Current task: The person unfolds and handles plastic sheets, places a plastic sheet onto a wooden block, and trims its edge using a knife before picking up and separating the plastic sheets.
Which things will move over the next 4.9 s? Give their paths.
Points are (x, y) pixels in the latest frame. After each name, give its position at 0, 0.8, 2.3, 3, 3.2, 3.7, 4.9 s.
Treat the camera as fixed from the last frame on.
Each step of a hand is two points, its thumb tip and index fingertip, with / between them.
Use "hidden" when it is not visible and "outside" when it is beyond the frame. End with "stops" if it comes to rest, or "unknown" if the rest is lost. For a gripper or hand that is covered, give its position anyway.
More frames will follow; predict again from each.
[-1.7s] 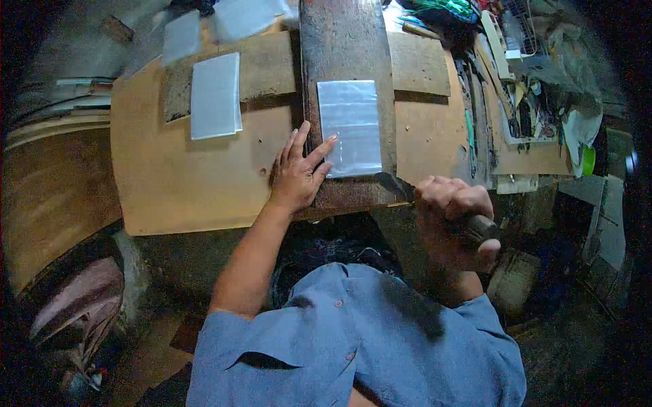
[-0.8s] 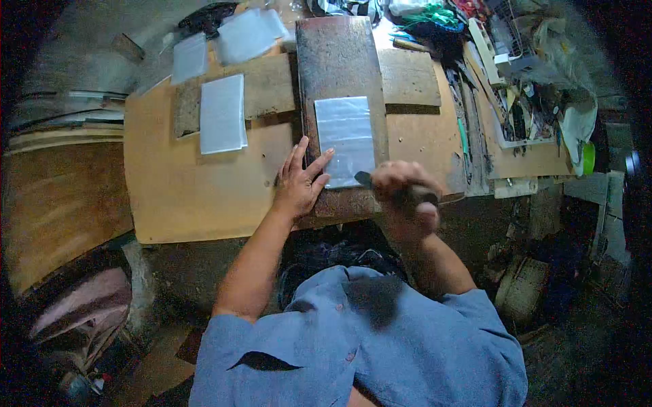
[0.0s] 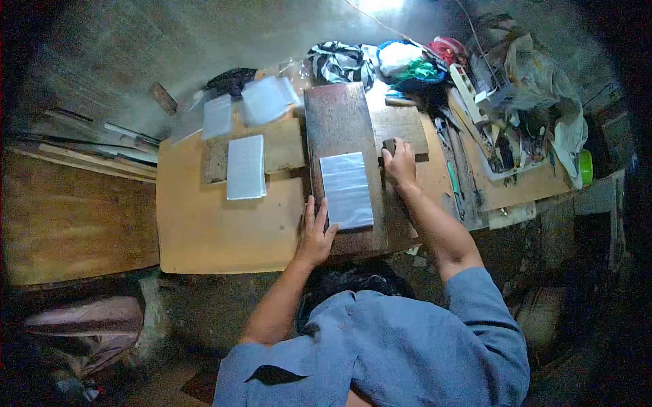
knife with dark wooden handle: (394, 168) (399, 175) (399, 175) (399, 175) (399, 175) (399, 175) (436, 149)
stack of translucent plastic sheets: (346, 190) (360, 191) (344, 211) (355, 198) (351, 194) (348, 193) (342, 188)
left hand: (335, 226)/(323, 199) (352, 223)/(340, 197) (339, 194)/(342, 193) (340, 211)/(316, 191) (362, 207)/(355, 183) (362, 206)/(354, 184) (362, 204)/(352, 176)
right hand: (384, 150)/(395, 137) (375, 204)/(382, 191) (363, 180)/(361, 182) (364, 160)/(367, 161) (363, 160)/(367, 160) (378, 184)/(382, 170) (411, 136)/(419, 121)

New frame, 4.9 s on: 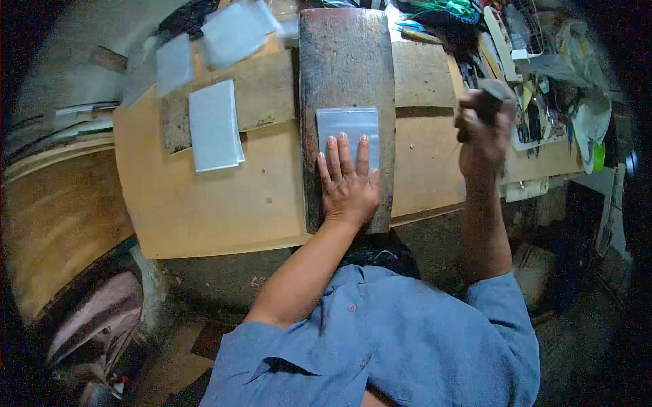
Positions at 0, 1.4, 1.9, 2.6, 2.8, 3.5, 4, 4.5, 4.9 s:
knife with dark wooden handle: (477, 114) (398, 120) (425, 124) (421, 102) (406, 120) (400, 148) (382, 143) (408, 136) (421, 141)
right hand: (471, 110)/(480, 87) (468, 140)/(407, 99) (488, 174)/(443, 116) (370, 83)/(397, 72) (370, 105)/(379, 94) (479, 186)/(414, 135) (447, 180)/(385, 132) (476, 177)/(425, 136) (491, 177)/(437, 135)

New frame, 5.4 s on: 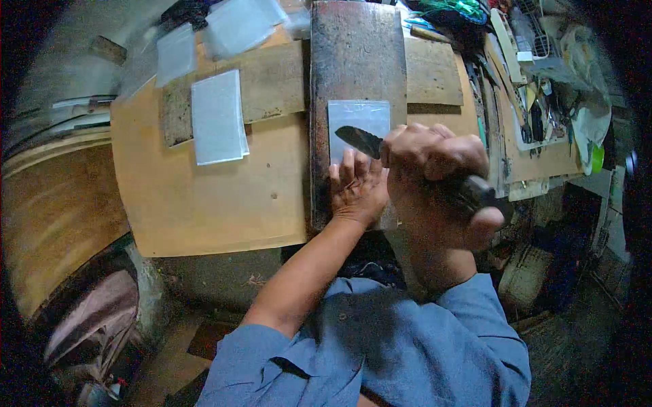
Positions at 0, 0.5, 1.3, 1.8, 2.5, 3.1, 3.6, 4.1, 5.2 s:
knife with dark wooden handle: (399, 158) (402, 142) (444, 153) (404, 182) (415, 166) (449, 172) (392, 177) (426, 173) (408, 205)
left hand: (383, 175)/(370, 160) (382, 171)/(377, 152) (381, 181)/(382, 155) (378, 199)/(376, 178) (379, 195)/(382, 170) (379, 194)/(384, 168) (381, 199)/(376, 177) (379, 194)/(383, 169) (381, 198)/(380, 181)
right hand: (504, 231)/(434, 164) (479, 170)/(421, 132) (505, 187)/(451, 138) (486, 241)/(426, 177) (486, 207)/(435, 157) (515, 218)/(469, 169) (456, 208)/(409, 158) (489, 206)/(444, 160) (488, 246)/(424, 190)

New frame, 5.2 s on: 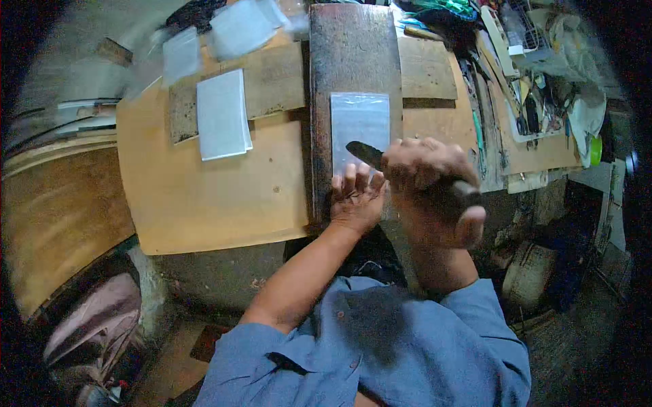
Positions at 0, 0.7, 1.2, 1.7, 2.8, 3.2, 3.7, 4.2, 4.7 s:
knife with dark wooden handle: (401, 170) (441, 162) (441, 174) (384, 179) (442, 187) (387, 194) (423, 205) (439, 200) (399, 225)
left hand: (381, 189)/(379, 171) (381, 185)/(382, 166) (374, 224)/(375, 193) (377, 226)/(372, 191) (379, 226)/(376, 189) (375, 228)/(371, 195) (379, 227)/(373, 193) (381, 228)/(376, 193) (375, 227)/(366, 201)
right hand: (482, 203)/(415, 158) (494, 191)/(448, 155) (489, 205)/(445, 167) (444, 206)/(402, 166) (499, 224)/(456, 182) (443, 225)/(396, 188) (475, 237)/(437, 197) (483, 233)/(444, 191) (471, 282)/(412, 234)

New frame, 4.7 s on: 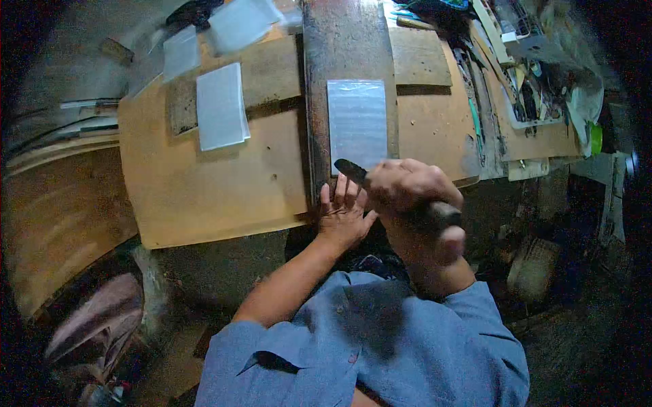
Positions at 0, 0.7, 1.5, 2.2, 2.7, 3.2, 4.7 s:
knife with dark wooden handle: (387, 188) (414, 170) (439, 186) (380, 195) (411, 191) (439, 190) (454, 184)
left hand: (374, 214)/(364, 188) (377, 213)/(369, 179) (347, 174)/(348, 141) unknown
right hand: (467, 244)/(402, 200) (467, 204)/(422, 175) (507, 234)/(462, 192) (451, 248)/(410, 197) (466, 221)/(430, 188) (494, 233)/(454, 190) (520, 233)/(475, 195)

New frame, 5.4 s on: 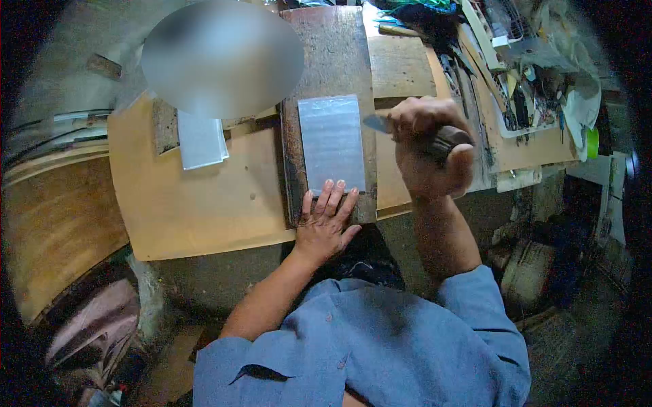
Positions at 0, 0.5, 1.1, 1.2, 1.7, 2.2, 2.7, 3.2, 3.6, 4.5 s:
knife with dark wooden handle: (405, 130) (388, 123) (353, 195) (329, 182) (303, 119) (297, 152) (305, 198) (378, 223) (333, 223) (409, 223)
left hand: (357, 228)/(354, 191) (357, 228)/(354, 192) (359, 231)/(352, 194) (357, 232)/(351, 194) (359, 231)/(352, 193) (359, 232)/(351, 192) (362, 232)/(351, 201) (303, 191)/(295, 164) (308, 175)/(308, 149) unknown
right hand: (478, 156)/(419, 118) (465, 146)/(406, 112) (431, 259)/(379, 203) (395, 226)/(351, 177) (376, 117)/(318, 98) (365, 177)/(318, 146) (370, 237)/(322, 196) (465, 269)/(413, 223) (390, 259)/(349, 219) (482, 265)/(436, 222)

